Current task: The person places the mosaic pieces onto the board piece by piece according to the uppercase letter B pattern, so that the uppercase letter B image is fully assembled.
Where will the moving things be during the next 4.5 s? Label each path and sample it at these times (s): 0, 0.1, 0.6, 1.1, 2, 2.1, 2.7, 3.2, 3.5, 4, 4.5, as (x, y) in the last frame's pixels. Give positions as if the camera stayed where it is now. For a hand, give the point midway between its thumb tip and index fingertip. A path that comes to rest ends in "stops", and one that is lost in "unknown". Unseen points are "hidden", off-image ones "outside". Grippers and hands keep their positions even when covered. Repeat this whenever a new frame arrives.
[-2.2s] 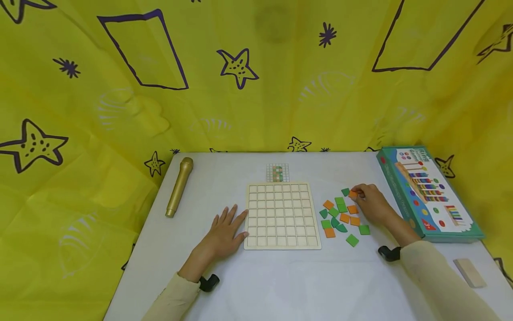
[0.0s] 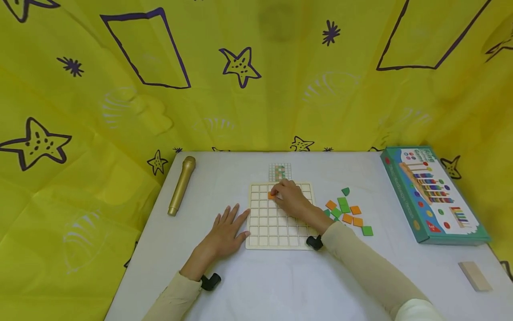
light green square tile: (342, 201) (342, 201) (342, 201) (342, 201) (340, 196) (338, 196) (332, 193) (302, 190) (286, 194) (280, 195) (280, 195)
right hand: (277, 197) (280, 196) (330, 190) (348, 200) (344, 197) (343, 196) (335, 193) (306, 190) (288, 193) (284, 196) (294, 190)

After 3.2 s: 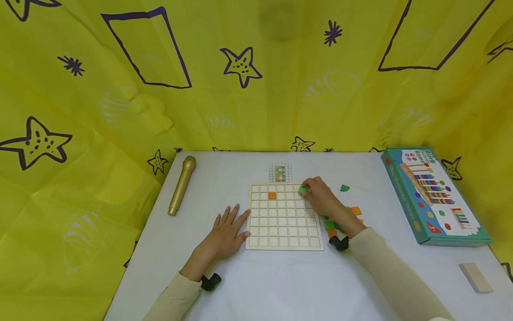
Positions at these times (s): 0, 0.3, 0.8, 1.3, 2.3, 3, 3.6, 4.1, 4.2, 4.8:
light green square tile: (303, 191) (287, 194) (281, 195) stops
dark green quarter-circle tile: (345, 188) (345, 188) (345, 188) (345, 188) (339, 186) (335, 185) (333, 186) (317, 187) (311, 187) (293, 194)
right hand: (306, 190) (289, 194) (284, 196) (295, 191) (343, 184) (339, 186) (336, 187) (319, 187) (314, 188) (296, 194)

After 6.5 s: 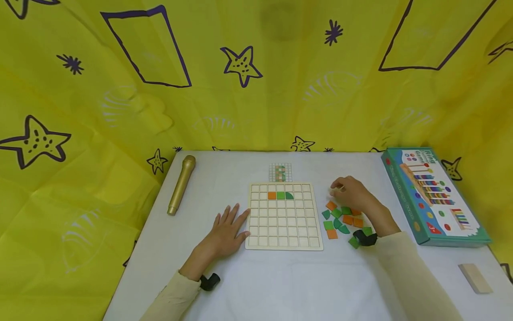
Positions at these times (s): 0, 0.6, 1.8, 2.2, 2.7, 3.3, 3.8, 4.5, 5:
light green square tile: (345, 210) (345, 210) (340, 200) (328, 193) (291, 198) (274, 204) stops
right hand: (335, 192) (357, 207) (344, 200) (330, 193) (294, 198) (277, 206) (276, 207) (317, 198) (335, 205)

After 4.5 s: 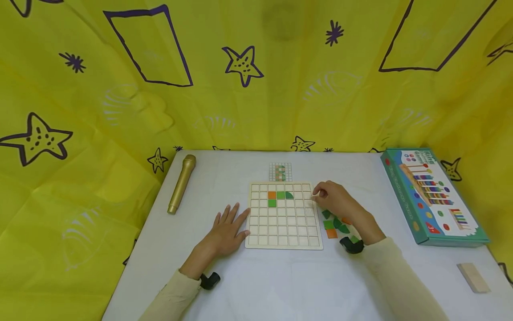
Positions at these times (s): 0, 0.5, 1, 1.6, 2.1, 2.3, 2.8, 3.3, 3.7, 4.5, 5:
orange square tile: (331, 205) (331, 205) (332, 203) (330, 194) (321, 192) (310, 195) (292, 203) stops
right hand: (317, 198) (335, 205) (334, 203) (334, 195) (325, 192) (314, 193) (296, 202) (294, 205) (308, 202) (359, 205) (358, 206)

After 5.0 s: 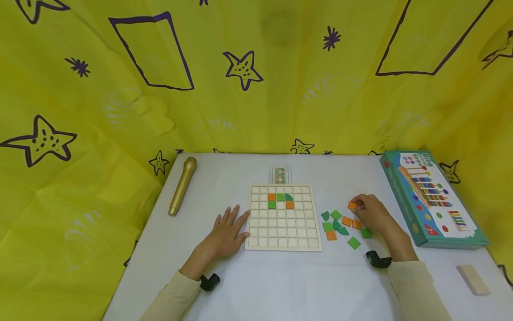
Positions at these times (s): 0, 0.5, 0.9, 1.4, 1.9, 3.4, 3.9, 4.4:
orange square tile: (352, 206) (336, 204) (296, 207) (275, 212) stops
light green square tile: (336, 215) (336, 215) (336, 215) (336, 215) (336, 215) (336, 209) (332, 207) (319, 202)
right hand: (357, 207) (340, 205) (300, 209) (277, 214) (275, 216) (338, 210) (336, 208) (321, 201)

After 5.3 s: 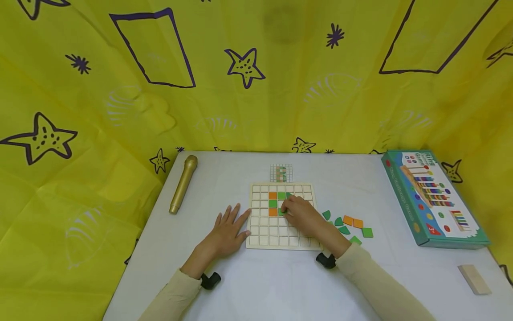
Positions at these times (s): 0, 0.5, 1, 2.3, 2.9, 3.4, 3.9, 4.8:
dark green quarter-circle tile: (327, 215) (327, 215) (327, 215) (327, 211) (316, 207) (294, 211) stops
right hand: (286, 215) (288, 215) (325, 206) (329, 214) (317, 209) (296, 215) (295, 215) (314, 208)

